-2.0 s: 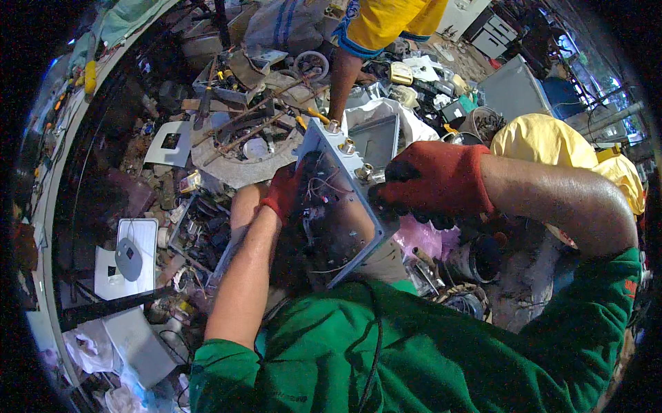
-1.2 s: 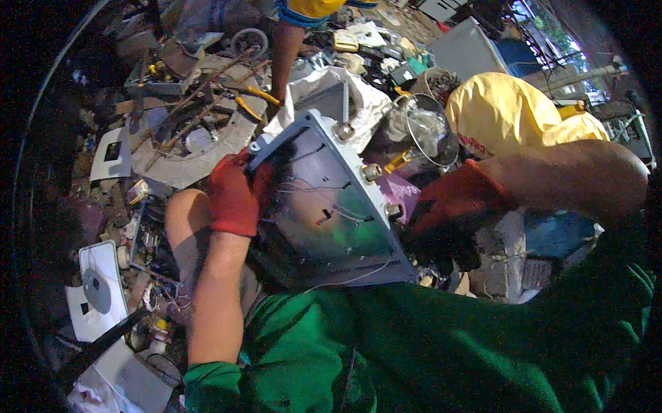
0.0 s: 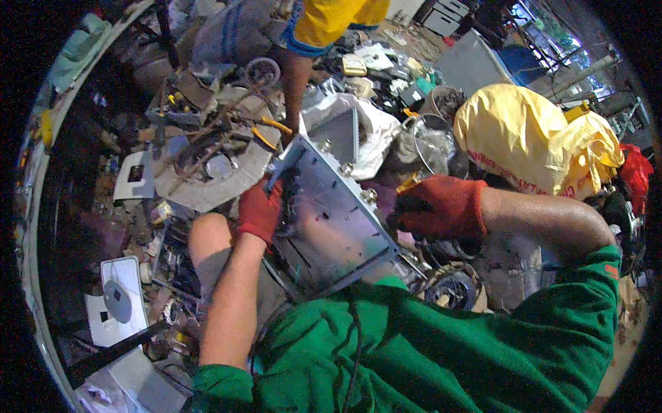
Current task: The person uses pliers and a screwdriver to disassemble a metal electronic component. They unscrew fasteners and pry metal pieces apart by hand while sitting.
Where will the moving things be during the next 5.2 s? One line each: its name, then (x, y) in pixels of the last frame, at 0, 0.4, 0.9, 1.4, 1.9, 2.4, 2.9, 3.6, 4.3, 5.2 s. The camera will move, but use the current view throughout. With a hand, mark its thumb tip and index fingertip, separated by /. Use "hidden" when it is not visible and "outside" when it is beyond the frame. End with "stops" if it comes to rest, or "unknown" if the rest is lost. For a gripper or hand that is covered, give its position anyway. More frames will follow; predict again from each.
grey metal electronics enclosure: (326, 219) (324, 215) (337, 214) (336, 237) (336, 237) (336, 237) (336, 237) (341, 246) (335, 254) (331, 258)
yellow and black handled pliers: hidden outside outside outside (399, 71) (406, 118) (407, 167) (361, 201) (355, 206) (364, 203)
metal coaxial connector with thin wire: (391, 220) (391, 218) (392, 215) (355, 218) (355, 218) (355, 218) (355, 218) hidden hidden hidden
left hand: (281, 184)/(272, 179) (273, 183)/(270, 179) (283, 189)/(263, 174) (230, 193)/(214, 179) (362, 160)/(340, 82) (325, 136)/(319, 123) (351, 203)/(355, 154) (327, 231)/(342, 196) (313, 237)/(334, 208) (330, 232)/(322, 208)
right hand: (400, 225)/(408, 219) (402, 224)/(373, 207) outside/(348, 4) outside (383, 87)/(381, 60) (412, 153)/(442, 110) (384, 209)/(366, 193) (354, 246)/(337, 217) (350, 251)/(335, 223) (351, 248)/(341, 223)

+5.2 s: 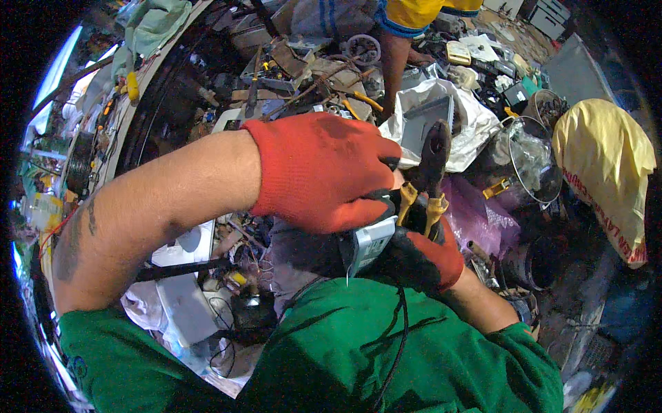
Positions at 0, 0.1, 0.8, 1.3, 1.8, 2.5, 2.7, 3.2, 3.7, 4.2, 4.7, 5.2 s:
left hand: (364, 210)/(362, 184) (358, 211)/(361, 183) (353, 214)/(365, 189) (348, 216)/(376, 190) (353, 216)/(383, 192) (351, 208)/(387, 185) (350, 205)/(382, 184) (346, 209)/(386, 185) (371, 206)/(400, 176) (381, 208)/(403, 179) (364, 196)/(393, 172) (348, 195)/(360, 171)
right hand: (402, 235)/(402, 207) (403, 234)/(403, 207) (400, 236)/(392, 206) (401, 232)/(395, 204) (401, 225)/(394, 200) (403, 231)/(395, 208) (403, 237)/(388, 209) (403, 236)/(393, 214) (411, 227)/(399, 205) (402, 232)/(391, 211) (403, 234)/(395, 206) (399, 232)/(389, 201)

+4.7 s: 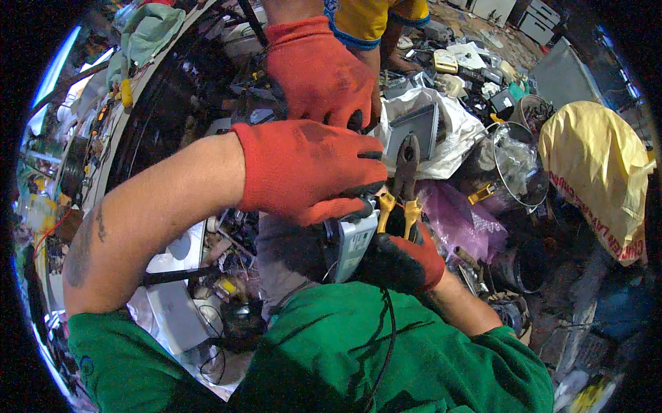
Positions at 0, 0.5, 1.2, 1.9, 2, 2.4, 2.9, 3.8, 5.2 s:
grey metal electronics enclosure: (350, 240) (345, 240) (345, 234) (346, 236) (347, 235) (343, 242) (343, 240) (341, 197) (338, 196)
yellow and black handled pliers: (401, 196) (397, 197) (395, 197) (395, 195) (397, 194) (393, 194) (391, 197) (428, 163) (363, 108)
metal coaxial connector with thin wire: hidden hidden (343, 194) (343, 196) hidden hidden hidden (127, 189) (199, 192)
left hand: (343, 203)/(370, 179) (328, 202)/(339, 179) (324, 208)/(349, 178) (323, 208)/(349, 174) (326, 212)/(353, 185) (330, 211)/(349, 173) (326, 199)/(336, 173) (122, 202)/(127, 184) (208, 206)/(182, 193)
right hand: (386, 239)/(378, 213) (381, 238)/(372, 208) (376, 239)/(367, 213) (379, 237)/(371, 212) (379, 236)/(371, 215) (373, 243)/(361, 225) (378, 249)/(380, 220) (404, 174)/(408, 151) (362, 149)/(368, 108)

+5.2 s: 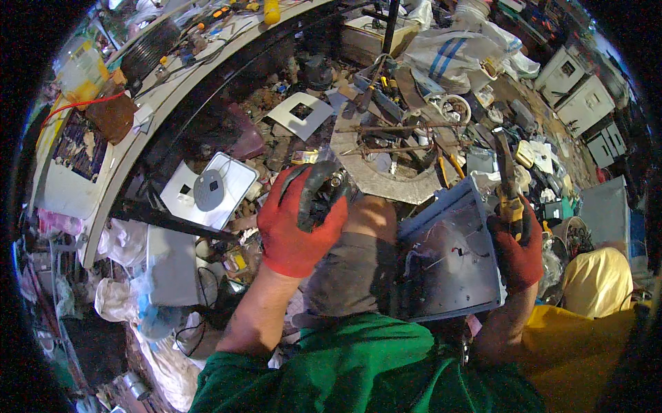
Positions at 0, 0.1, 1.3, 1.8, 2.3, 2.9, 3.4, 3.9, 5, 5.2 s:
yellow and black handled pliers: (509, 196) (509, 195) (521, 215) (521, 223) (517, 233) (512, 237) (510, 243) (506, 234) (502, 246) (502, 245)
metal coaxial connector with thin wire: (336, 181) (336, 181) (372, 200) (400, 230) (394, 224) (362, 199) (352, 182) (329, 141) (383, 62) hidden
left hand: (336, 201)/(314, 170) (338, 202)/(315, 169) (360, 215)/(363, 182) (393, 246)/(396, 212) (388, 241)/(388, 206) (338, 199)/(352, 175) (330, 186)/(343, 163) (316, 136)/(326, 131) (384, 81)/(378, 73) (379, 106)/(376, 94)
right hand: (496, 230)/(507, 196) (497, 231)/(508, 195) (507, 239)/(515, 214) (507, 242)/(511, 230) (508, 255)/(513, 237) (503, 260)/(508, 236) (502, 267)/(509, 243) (501, 262)/(507, 232) (496, 269)/(509, 238) (494, 268)/(509, 240)

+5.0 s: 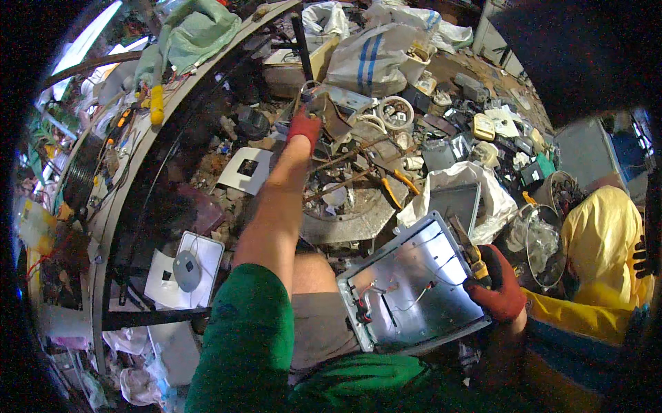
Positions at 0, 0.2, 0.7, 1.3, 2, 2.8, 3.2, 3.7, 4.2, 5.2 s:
grey metal electronics enclosure: (412, 287) (413, 289) (418, 301) (414, 304) (421, 310) (422, 324) (423, 321) (424, 320) (422, 316) (409, 298)
yellow and black handled pliers: (474, 261) (473, 261) (484, 254) (487, 313) (482, 298) (479, 307) (474, 300) (478, 303) (480, 294) (473, 301)
left hand: (314, 116)/(307, 109) (310, 149)/(306, 136) (430, 265)/(432, 213) (417, 248)/(413, 211) (411, 263)/(421, 226) (426, 267)/(437, 238) (425, 277)/(430, 230) (426, 269)/(433, 229) (409, 255)/(427, 219) (426, 205)/(413, 195)
right hand: (470, 289)/(481, 249) (468, 290)/(482, 251) (473, 284)/(482, 258) (488, 340)/(503, 304) (492, 333)/(496, 309) (495, 360)/(487, 319) (496, 349)/(489, 311) (495, 350)/(496, 311) (495, 344)/(494, 307) (472, 341)/(491, 285)

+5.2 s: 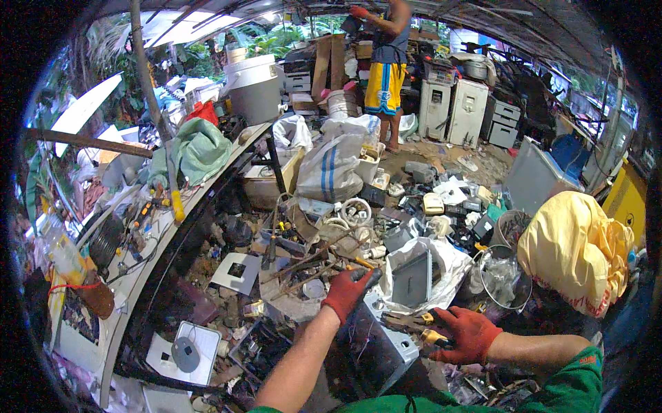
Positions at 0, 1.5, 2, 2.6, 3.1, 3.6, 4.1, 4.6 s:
grey metal electronics enclosure: (378, 346) (385, 347) (372, 347) (374, 355) (367, 349) (359, 353) (359, 359) (366, 347)
yellow and black handled pliers: (424, 327) (414, 305) (391, 293) (428, 289) (402, 334) (388, 342) (385, 346) (396, 355)
left hand: (371, 273)/(362, 270) (375, 277)/(373, 266) (357, 300)/(355, 281) (369, 320)/(380, 302) (360, 320)/(379, 315) (351, 324)/(369, 326) (350, 322)/(367, 324) (356, 328)/(363, 313)
right hand: (435, 357)/(435, 312) (429, 305)/(407, 281) (399, 282)/(378, 270) (425, 303)/(428, 295) (392, 353)/(391, 345) (379, 361)/(375, 354) (379, 366)/(373, 356) (398, 369)/(388, 366)

